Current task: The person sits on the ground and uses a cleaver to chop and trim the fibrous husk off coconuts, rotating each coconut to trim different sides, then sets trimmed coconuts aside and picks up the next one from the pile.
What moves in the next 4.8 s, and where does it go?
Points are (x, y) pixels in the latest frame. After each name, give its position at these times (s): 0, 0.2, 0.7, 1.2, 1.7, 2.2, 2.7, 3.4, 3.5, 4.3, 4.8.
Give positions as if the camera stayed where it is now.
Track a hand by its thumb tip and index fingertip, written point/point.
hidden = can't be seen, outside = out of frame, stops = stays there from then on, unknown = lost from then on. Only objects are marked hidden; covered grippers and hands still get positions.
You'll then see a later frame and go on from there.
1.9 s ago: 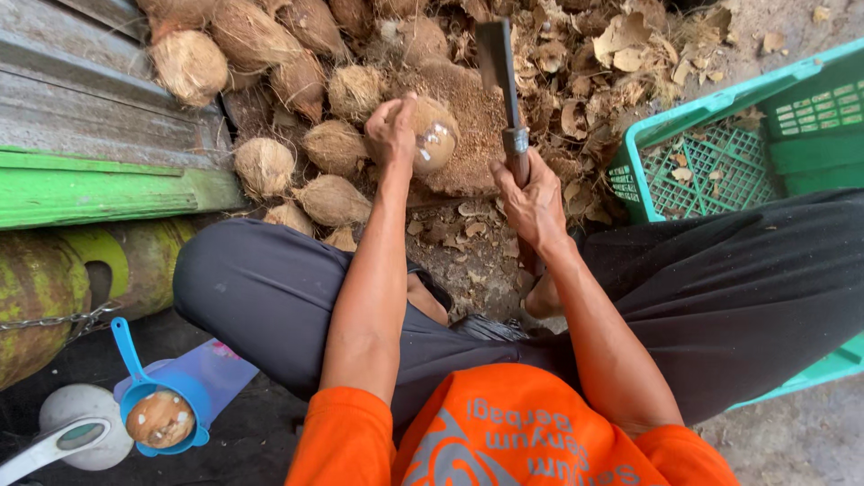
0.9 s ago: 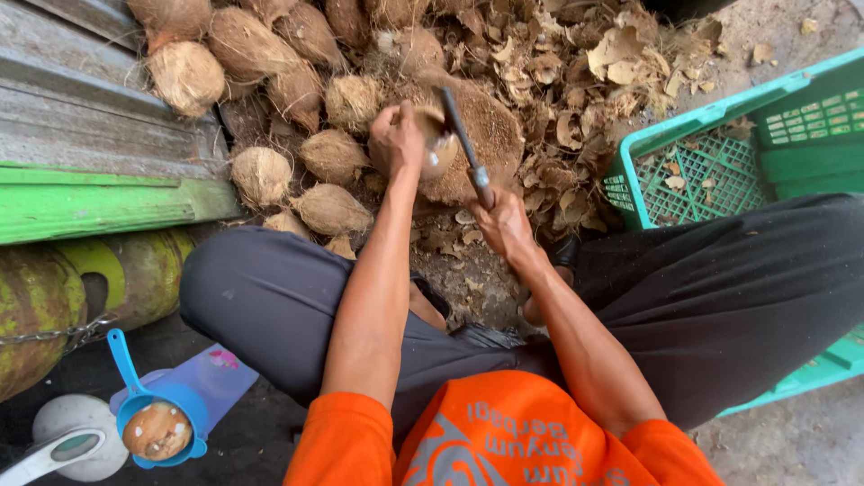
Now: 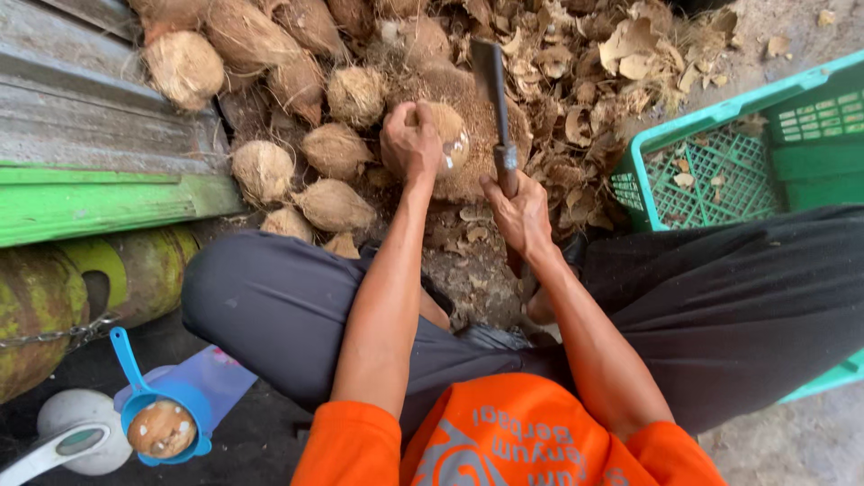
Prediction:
partly shelled coconut with white patches: (429, 139) (429, 142) (423, 145) (413, 148) (418, 141) (420, 138) (419, 142) stops
cleaver with wooden handle: (505, 153) (490, 171) (485, 175) (487, 171) (478, 170) (482, 163) (474, 172) (478, 168) (484, 161) (481, 169) (478, 171)
left hand: (420, 103)/(422, 117) (417, 106)/(420, 122) (413, 109)/(414, 114) (431, 126)/(399, 113) (401, 92)/(407, 117) (403, 95)/(407, 118) (401, 100)/(408, 122) (401, 101)/(408, 123) (402, 104)/(405, 125) (405, 103)/(396, 115) (408, 104)/(412, 117)
right hand: (486, 182)/(501, 205) (481, 183)/(493, 206) (480, 200)/(481, 211) (477, 198)/(488, 215) (466, 191)/(481, 212) (467, 186)/(483, 208) (468, 189)/(474, 202) (466, 189)/(481, 209) (467, 190)/(479, 208) (473, 197)/(490, 212) (478, 194)/(482, 210)

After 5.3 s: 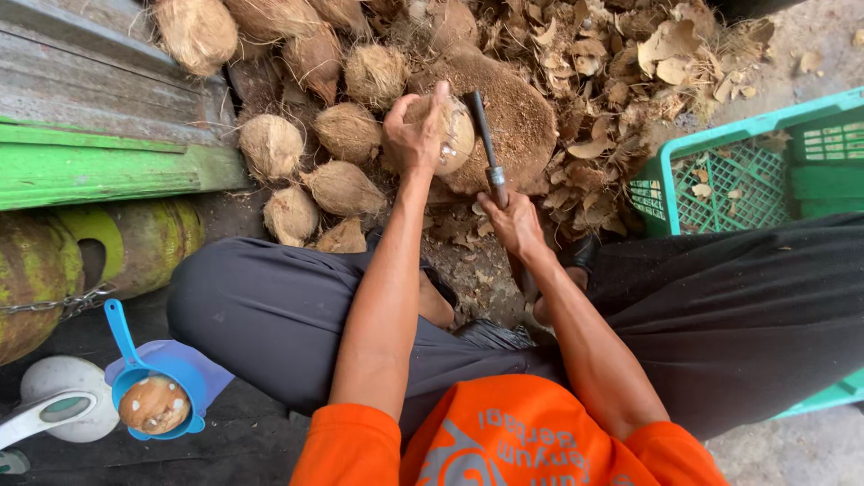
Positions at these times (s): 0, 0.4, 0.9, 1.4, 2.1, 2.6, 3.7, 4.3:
cleaver with wooden handle: (495, 175) (500, 166) (521, 157) (495, 164) (491, 175) (508, 163) (504, 157) (489, 172)
left hand: (437, 90)/(425, 105) (439, 89)/(422, 98) (432, 98)/(414, 100) (448, 106)/(421, 94) (442, 107)/(397, 106) (433, 93)/(411, 106) (422, 98)/(422, 119) (422, 87)/(419, 115)

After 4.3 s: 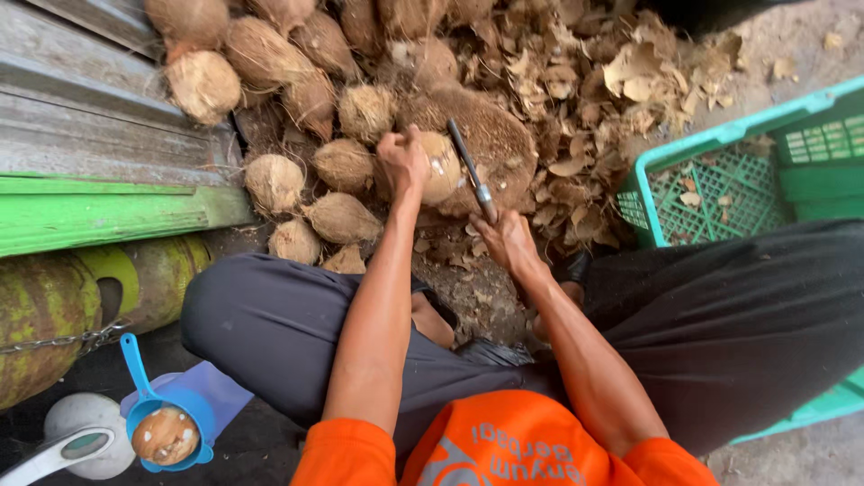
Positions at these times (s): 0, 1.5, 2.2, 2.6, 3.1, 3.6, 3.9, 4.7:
cleaver with wooden handle: (482, 193) (478, 187) (496, 179) (488, 191) (500, 186) (496, 186) (488, 183) (479, 201)
left hand: (413, 119)/(412, 144) (429, 125)/(415, 139) (417, 123)/(418, 132) (414, 130)/(411, 141) (426, 136)/(410, 137) stops

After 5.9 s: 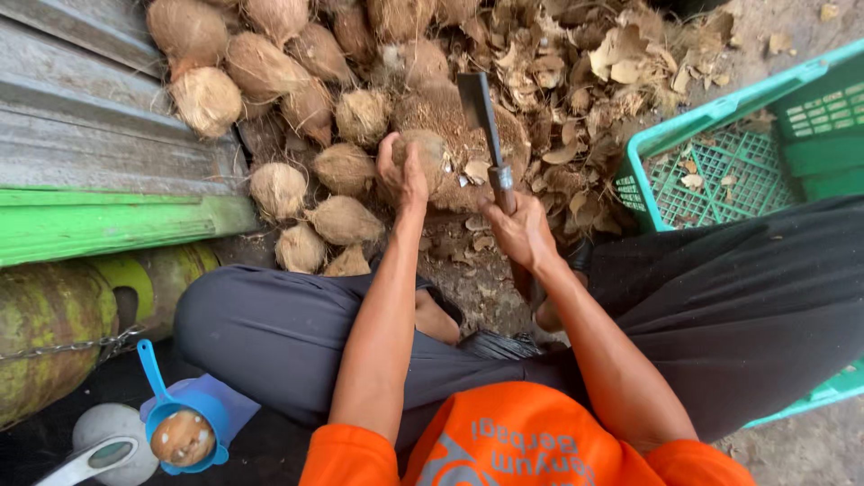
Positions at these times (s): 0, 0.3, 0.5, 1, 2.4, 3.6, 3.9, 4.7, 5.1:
cleaver with wooden handle: (499, 175) (478, 192) (496, 174) (489, 175) (491, 192) (485, 189) (481, 199) (484, 196) (497, 167)
left hand: (412, 139)/(396, 130) (405, 147)/(394, 139) (406, 150)/(396, 140) (408, 155)/(395, 142) (418, 166)/(396, 152) (415, 149)/(391, 143) (417, 156)/(393, 150) (400, 146)/(392, 151) (401, 129)/(406, 137)
right hand: (480, 203)/(499, 223) (463, 214)/(478, 232) (471, 206)/(480, 225) (468, 202)/(484, 225) (479, 219)/(488, 236) (475, 211)/(488, 232) (477, 222)/(489, 239) (475, 221)/(491, 226) (485, 201)/(499, 213)

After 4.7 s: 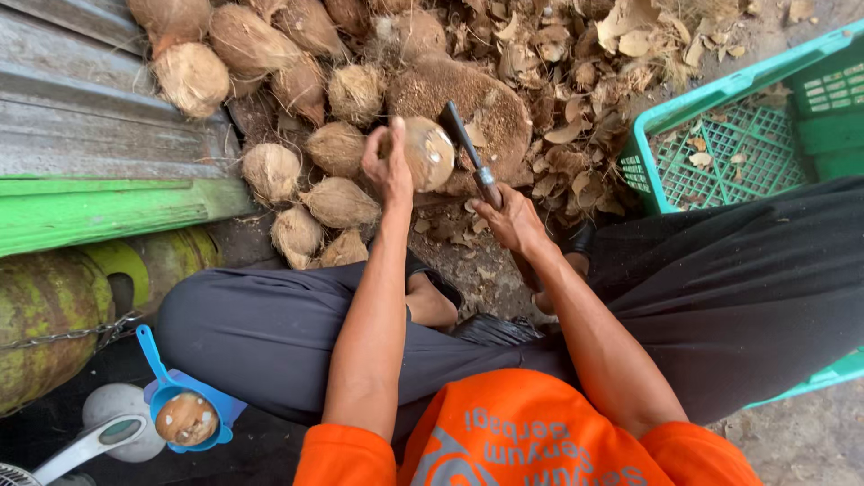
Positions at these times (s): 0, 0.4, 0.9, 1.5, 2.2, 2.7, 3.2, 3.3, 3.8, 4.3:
cleaver with wooden handle: (483, 177) (497, 147) (493, 150) (477, 161) (475, 170) (476, 175) (480, 166) (486, 164) (494, 172) (493, 174)
left hand: (396, 124)/(389, 130) (397, 107)/(402, 115) (390, 101)/(405, 125) (400, 101)/(412, 125) (399, 105)/(407, 112) (398, 106)/(407, 115) (418, 120)/(391, 110) (411, 119)/(394, 115) (413, 127)/(396, 122) (415, 129)/(396, 125)
right hand: (474, 203)/(491, 208) (484, 183)/(498, 195) (474, 175)/(486, 196) (467, 184)/(481, 200) (464, 191)/(485, 211) (471, 202)/(476, 212) (472, 196)/(488, 213) (473, 194)/(490, 210) (484, 197)/(482, 202) (483, 199)/(487, 213)

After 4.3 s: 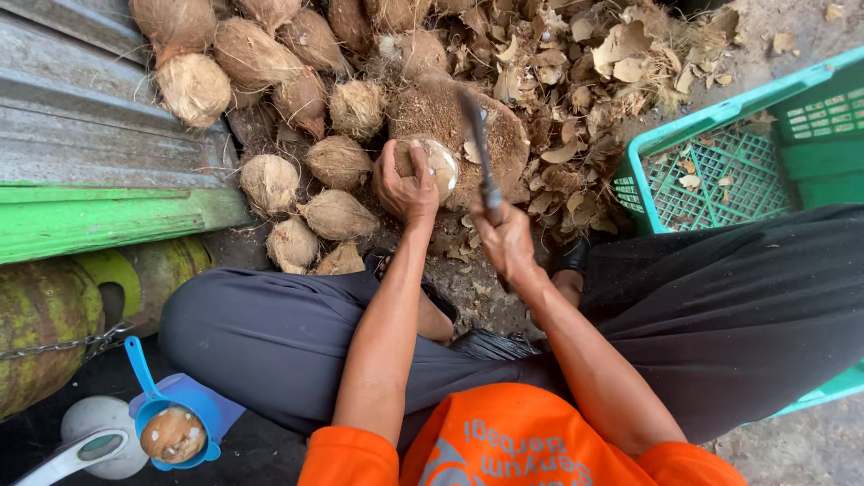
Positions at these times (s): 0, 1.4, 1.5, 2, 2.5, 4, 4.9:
cleaver with wooden handle: (490, 190) (482, 187) (490, 171) (472, 191) (506, 158) (476, 187) (476, 189)
left hand: (414, 145)/(395, 140) (416, 137)/(399, 130) (417, 138)/(403, 130) (412, 139)/(403, 131) (422, 141)/(410, 126) (402, 139)/(383, 148) (401, 159)/(372, 150)
right hand: (480, 214)/(483, 228) (469, 217)/(476, 233) (476, 213)/(479, 228) (466, 221)/(480, 232) (480, 191)/(493, 216) (464, 211)/(475, 226) (476, 215)/(482, 224)

